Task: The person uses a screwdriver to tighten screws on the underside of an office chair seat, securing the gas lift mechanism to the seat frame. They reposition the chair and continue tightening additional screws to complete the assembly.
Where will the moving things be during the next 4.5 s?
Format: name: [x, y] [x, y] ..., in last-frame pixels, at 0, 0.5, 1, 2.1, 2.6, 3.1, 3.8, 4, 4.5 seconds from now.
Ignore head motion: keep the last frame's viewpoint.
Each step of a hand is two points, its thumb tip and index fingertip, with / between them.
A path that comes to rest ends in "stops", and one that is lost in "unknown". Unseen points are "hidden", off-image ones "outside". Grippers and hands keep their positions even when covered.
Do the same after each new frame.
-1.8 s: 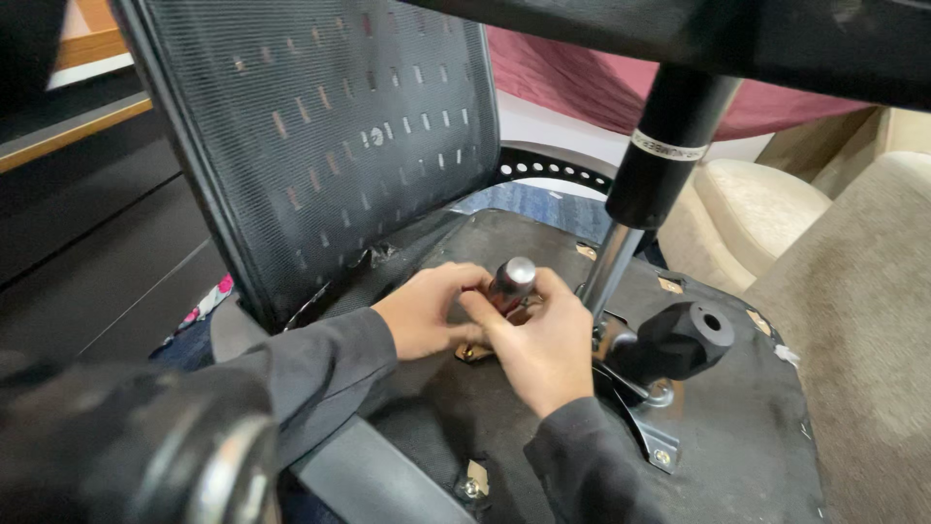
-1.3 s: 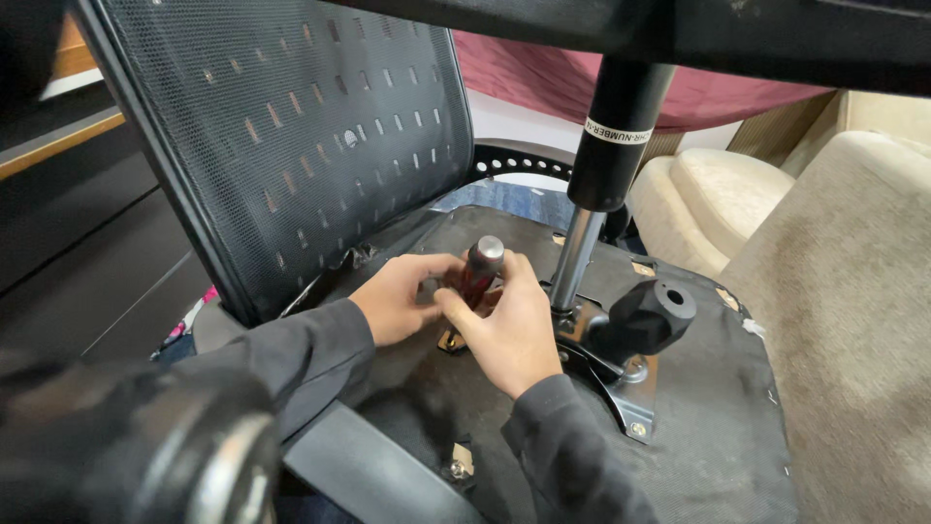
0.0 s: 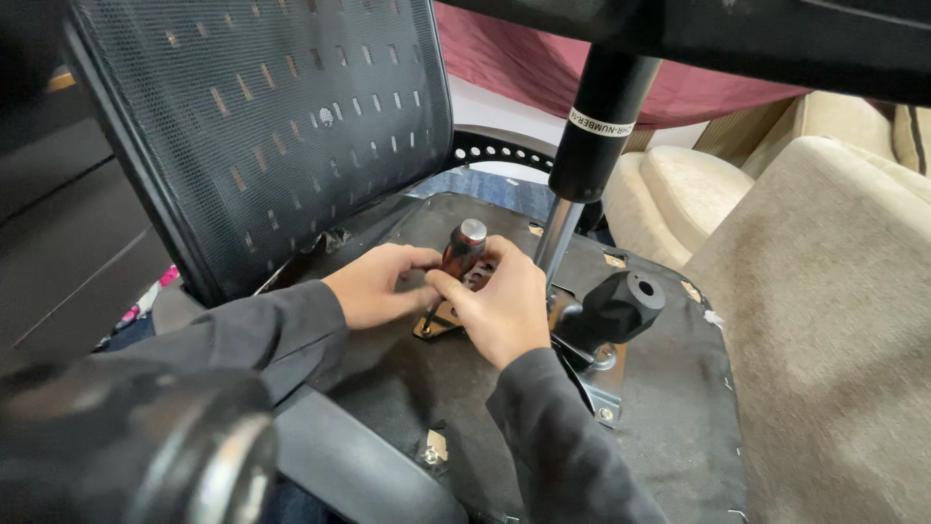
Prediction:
right hand: [437, 277]/[463, 260] [426, 264]/[461, 247] [426, 277]/[454, 256] [431, 281]/[466, 265] [436, 274]/[459, 244] [437, 277]/[460, 259] [438, 279]/[453, 253] [425, 279]/[459, 265] [423, 276]/[459, 237]

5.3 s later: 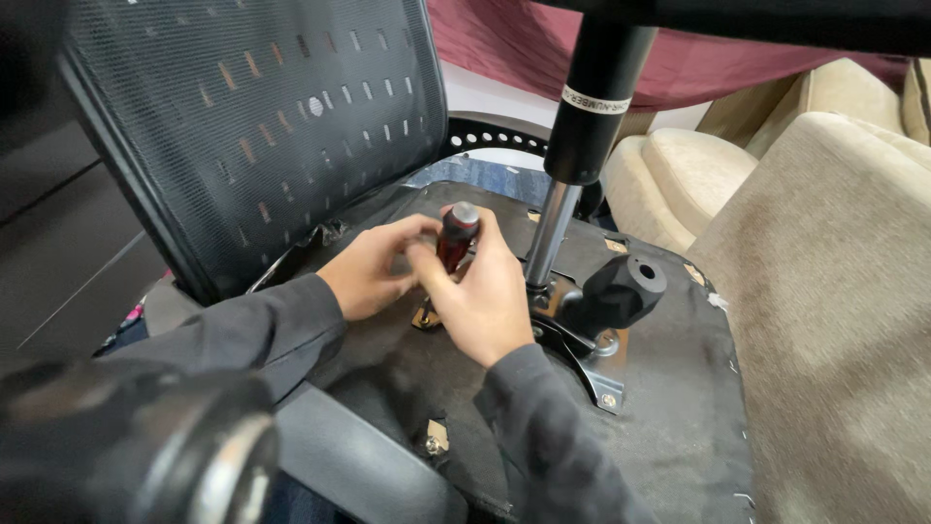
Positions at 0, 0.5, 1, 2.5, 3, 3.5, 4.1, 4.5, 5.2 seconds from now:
red and black screwdriver: [452, 245] [450, 242] [451, 252] [463, 252] [459, 262] [460, 246] [457, 251] [468, 251] [435, 237]
left hand: [435, 282]/[445, 235] [439, 288]/[444, 233] [433, 296]/[436, 255] [445, 302]/[453, 256] [440, 295]/[453, 255] [441, 283]/[454, 248] [434, 293]/[443, 245] [443, 299]/[448, 248] [429, 279]/[445, 244]
right hand: [416, 251]/[448, 225] [429, 254]/[453, 223] [414, 257]/[458, 235] [435, 262]/[462, 241] [420, 265]/[444, 250] [433, 259]/[462, 220] [427, 255]/[462, 230] [432, 251]/[462, 238] [423, 254]/[445, 206]

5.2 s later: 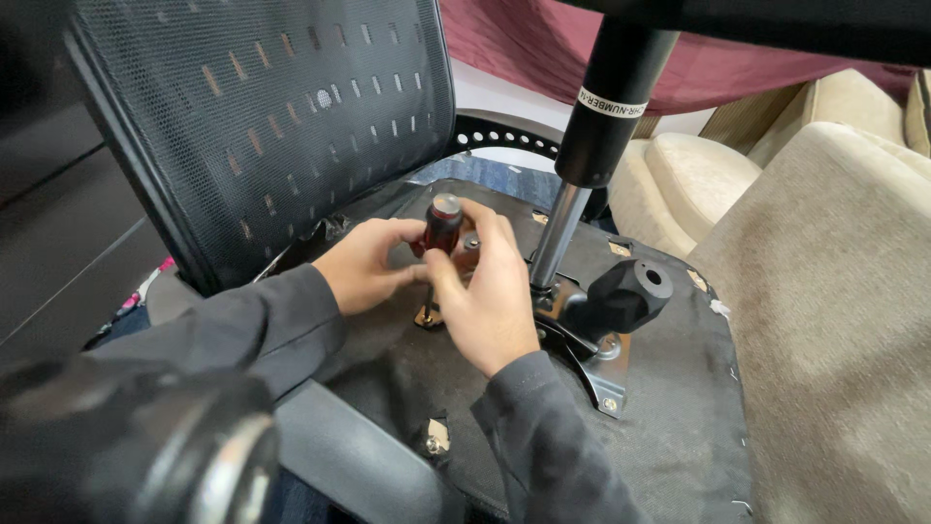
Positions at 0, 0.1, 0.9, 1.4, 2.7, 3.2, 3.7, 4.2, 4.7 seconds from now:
red and black screwdriver: [441, 236] [447, 241] [461, 241] [456, 254] [459, 252] [465, 257] [457, 253] [465, 262] [459, 254]
left hand: [432, 278]/[449, 243] [433, 277]/[454, 236] [440, 280]/[457, 227] [439, 301]/[447, 254] [441, 286]/[456, 245] [445, 289]/[459, 248] [440, 303]/[444, 263] [435, 300]/[445, 260] [444, 293]/[446, 253]
right hand: [430, 252]/[453, 205] [427, 255]/[458, 219] [431, 247]/[461, 219] [417, 249]/[462, 226] [423, 255]/[459, 218] [433, 260]/[454, 238] [425, 252]/[465, 228] [421, 262]/[458, 237] [436, 262]/[462, 221]

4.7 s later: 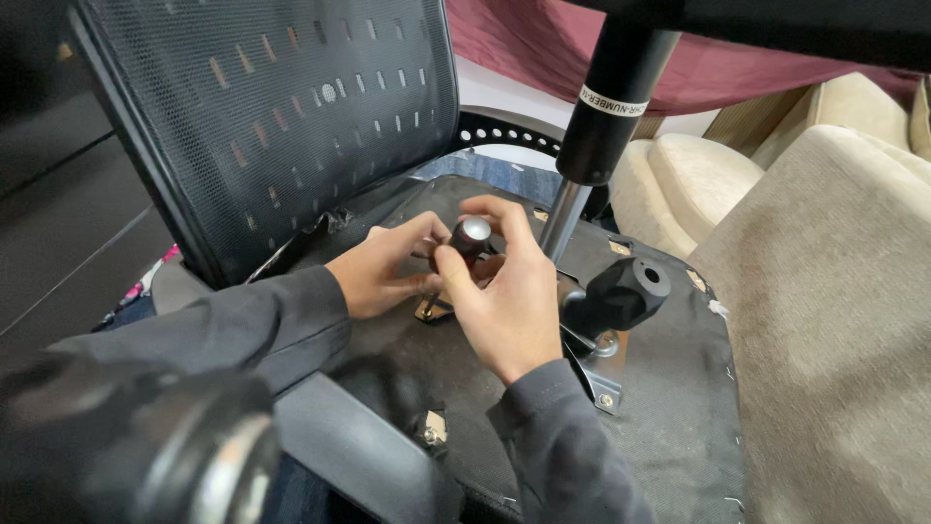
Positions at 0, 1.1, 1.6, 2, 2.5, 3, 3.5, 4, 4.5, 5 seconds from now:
red and black screwdriver: [464, 249] [467, 254] [475, 249] [483, 261] [468, 244] [461, 244] [466, 252] [472, 240] [470, 237] [469, 252]
right hand: [441, 256]/[468, 217] [439, 255]/[479, 233] [446, 254]/[477, 212] [451, 252]/[494, 212] [454, 257]/[469, 212] [436, 248]/[474, 213] [432, 253]/[470, 227] [445, 256]/[470, 206] [443, 242]/[471, 200] [447, 258]/[481, 229]

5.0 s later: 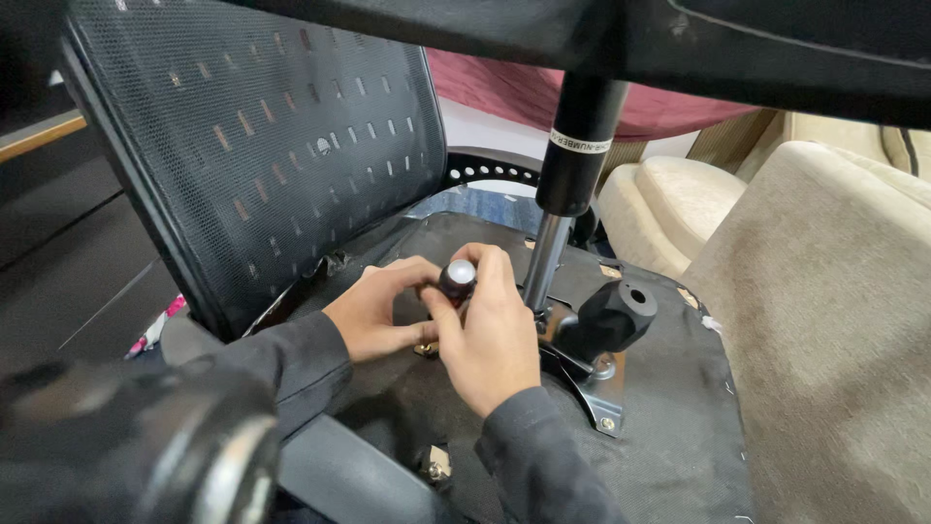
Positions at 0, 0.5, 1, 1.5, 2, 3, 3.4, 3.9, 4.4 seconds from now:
right hand: [433, 294]/[463, 264] [425, 303]/[464, 259] [439, 293]/[457, 248] [432, 290]/[456, 266] [412, 288]/[441, 262] [423, 289]/[439, 261] [423, 289]/[446, 255] [419, 287]/[450, 260] [412, 290]/[450, 250]

